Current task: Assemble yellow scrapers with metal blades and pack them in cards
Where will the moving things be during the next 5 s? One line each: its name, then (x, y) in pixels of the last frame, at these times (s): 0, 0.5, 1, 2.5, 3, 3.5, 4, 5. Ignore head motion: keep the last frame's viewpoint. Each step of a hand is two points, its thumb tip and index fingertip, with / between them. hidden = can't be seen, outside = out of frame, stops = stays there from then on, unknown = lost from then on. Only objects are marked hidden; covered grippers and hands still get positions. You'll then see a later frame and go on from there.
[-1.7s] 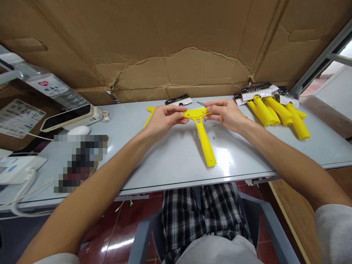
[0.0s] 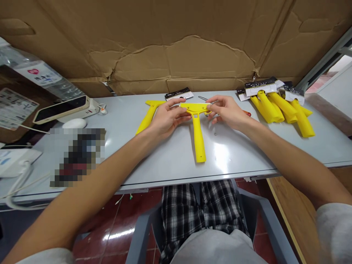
yellow scraper handle: (198, 135) (199, 135) (197, 134) (197, 139) (194, 142) (196, 143) (201, 141) (202, 134)
yellow scraper clamp plate: (195, 108) (203, 104) (222, 100) (223, 121) (223, 123) (223, 124) (224, 123) (210, 97)
metal scraper blade: hidden hidden (194, 104) (195, 108) (195, 111) (196, 113) (196, 110) (194, 106)
left hand: (188, 109)/(186, 101) (188, 108)/(187, 103) (184, 107)/(183, 102) (186, 110)/(185, 111) (186, 112)/(179, 103) (189, 112)/(190, 115) (188, 110)/(188, 111) (184, 107)/(184, 108)
right hand: (204, 106)/(206, 105) (212, 101)/(213, 97) (225, 91)/(224, 88) (204, 109)/(209, 113) (203, 115)/(209, 119) (202, 115)/(209, 119) (204, 113)/(211, 115) (216, 87)/(222, 81)

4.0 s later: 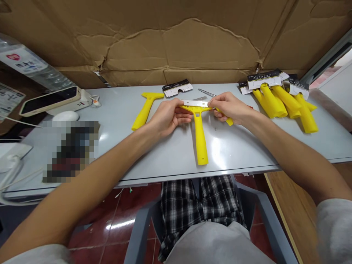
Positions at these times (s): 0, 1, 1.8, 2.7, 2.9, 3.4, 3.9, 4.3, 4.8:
yellow scraper handle: (200, 136) (202, 129) (208, 128) (213, 129) (211, 129) (209, 130) (208, 130) (205, 133) (206, 132)
yellow scraper clamp plate: (225, 117) (211, 90) (204, 92) (199, 98) (198, 99) (198, 103) stops
left hand: (187, 103)/(187, 104) (183, 100)/(183, 100) (187, 99)/(191, 101) (193, 98)/(195, 102) (190, 99)/(194, 102) (190, 103)/(191, 104) (188, 104)/(190, 96) (188, 106)/(189, 100) (187, 105)/(190, 108)
right hand: (204, 107)/(211, 109) (218, 77)/(224, 72) (212, 81)/(218, 84) (206, 88)/(213, 91) (205, 90)/(213, 92) (201, 94)/(207, 102) (202, 96)/(206, 94) (200, 100)/(205, 96) (202, 100)/(206, 94)

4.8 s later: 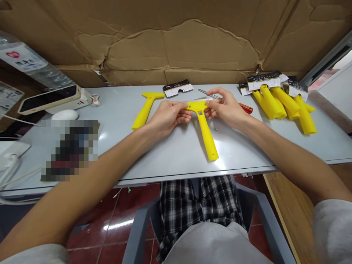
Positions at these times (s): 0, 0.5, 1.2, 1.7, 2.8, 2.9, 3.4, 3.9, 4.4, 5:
left hand: (187, 105)/(190, 108) (185, 104)/(188, 108) (183, 100)/(185, 104) (182, 100)/(185, 103) (188, 102)/(188, 107) stops
right hand: (203, 101)/(206, 95) (213, 90)/(214, 93) (218, 115)/(214, 118) (217, 108)/(215, 109) (205, 99)/(212, 98) (206, 101)/(211, 95) (210, 98)/(210, 95) (207, 99)/(207, 102) (208, 102)/(211, 104) (219, 90)/(219, 86)

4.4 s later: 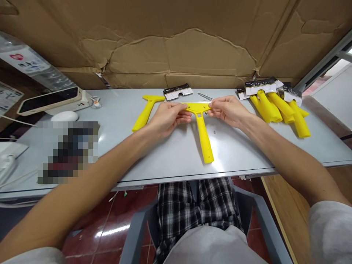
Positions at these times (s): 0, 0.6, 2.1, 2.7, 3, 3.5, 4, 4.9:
yellow scraper handle: (203, 135) (204, 134) (210, 140) (212, 144) (209, 139) (207, 135) (204, 136) (204, 137)
yellow scraper clamp plate: (198, 108) (197, 108) (201, 114) (203, 117) (202, 112) (199, 107) (197, 108) (196, 109)
metal scraper blade: (197, 102) (197, 103) (195, 107) (198, 110) (200, 106) (199, 101) (197, 103) (197, 103)
small metal screw: (214, 120) (214, 120) (196, 111) (195, 111) (195, 110) (192, 105) hidden hidden
left hand: (186, 106)/(190, 109) (186, 107)/(188, 111) (195, 110)/(198, 116) (197, 112)/(200, 118) (194, 110)/(196, 116) (191, 105)/(191, 110) (189, 108)/(191, 111) (188, 110)/(190, 112)
right hand: (207, 106)/(210, 108) (218, 94)/(218, 90) (198, 111)/(199, 110) (198, 111)/(197, 112) (203, 100)/(203, 102) (202, 102)/(209, 110) (203, 105)/(206, 110) (204, 107)/(206, 112)

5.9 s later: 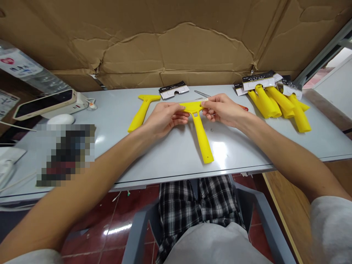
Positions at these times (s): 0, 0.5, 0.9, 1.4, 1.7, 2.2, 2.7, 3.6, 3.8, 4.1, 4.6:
yellow scraper handle: (201, 135) (201, 134) (200, 134) (192, 134) (186, 128) (178, 116) (177, 115) (168, 127) stops
yellow scraper clamp plate: (193, 107) (191, 106) (192, 106) (189, 106) (190, 100) (191, 98) (189, 99) (187, 96) (185, 95) stops
metal scraper blade: (193, 101) (191, 100) (192, 100) (190, 100) (191, 95) (194, 93) (193, 95) (190, 91) (188, 89) stops
left hand: (185, 108)/(186, 110) (188, 108)/(185, 110) (186, 108)/(184, 110) (181, 106)/(182, 107) (188, 108)/(181, 92) (184, 114)/(188, 94) (181, 114)/(186, 97) (188, 115)/(187, 110) (188, 114)/(183, 109) (184, 113)/(176, 110) (183, 114)/(177, 112)
right hand: (198, 103)/(201, 109) (198, 102)/(201, 108) (198, 103)/(201, 108) (199, 106)/(199, 109) (201, 105)/(200, 107) (196, 109)/(199, 112) (194, 105)/(196, 112) (203, 93)/(204, 95) (205, 103)/(206, 105) (210, 130)/(207, 126) (212, 128)/(209, 127)

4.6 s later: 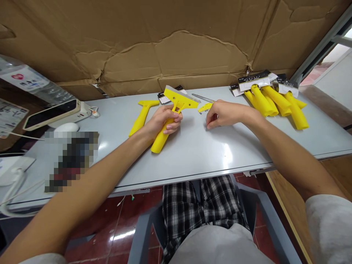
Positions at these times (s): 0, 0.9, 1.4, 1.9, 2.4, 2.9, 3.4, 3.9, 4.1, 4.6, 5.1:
yellow scraper handle: (167, 128) (170, 132) (169, 131) (167, 129) (172, 122) (176, 134) (177, 139) (176, 143) (175, 143) (171, 140) (169, 140)
yellow scraper clamp plate: (180, 100) (183, 102) (181, 102) (180, 98) (186, 107) (197, 115) (193, 116) (192, 118) (192, 119) (188, 114) (187, 114)
metal scraper blade: (183, 94) (183, 94) (182, 94) (180, 92) (192, 103) (201, 112) (197, 114) (194, 113) (193, 113) (190, 109) (189, 108)
small metal screw: (174, 98) (177, 100) (176, 99) (173, 96) (184, 103) (193, 108) (187, 111) hidden hidden hidden hidden
small metal screw: (207, 129) (194, 105) (191, 106) (188, 103) (194, 112) (199, 120) (198, 122) (197, 124) (197, 124) (193, 120) (192, 119)
left hand: (180, 117)/(175, 115) (185, 120)/(179, 117) (184, 119)/(178, 117) (182, 116)/(176, 115) (184, 121)/(187, 115) (192, 117)/(190, 111) (193, 116)/(192, 118) (194, 117)/(192, 120) (193, 116)/(192, 120) (186, 112)/(186, 116) (186, 112)/(184, 116)
right hand: (210, 129)/(207, 129) (194, 103)/(194, 102) (193, 102)/(196, 101) (202, 111)/(200, 112) (198, 89)/(201, 104) (195, 113)/(194, 114) (191, 113)/(192, 113) (189, 114)/(190, 114) (190, 114)/(188, 115) (189, 118)/(192, 124) (189, 116)/(191, 123)

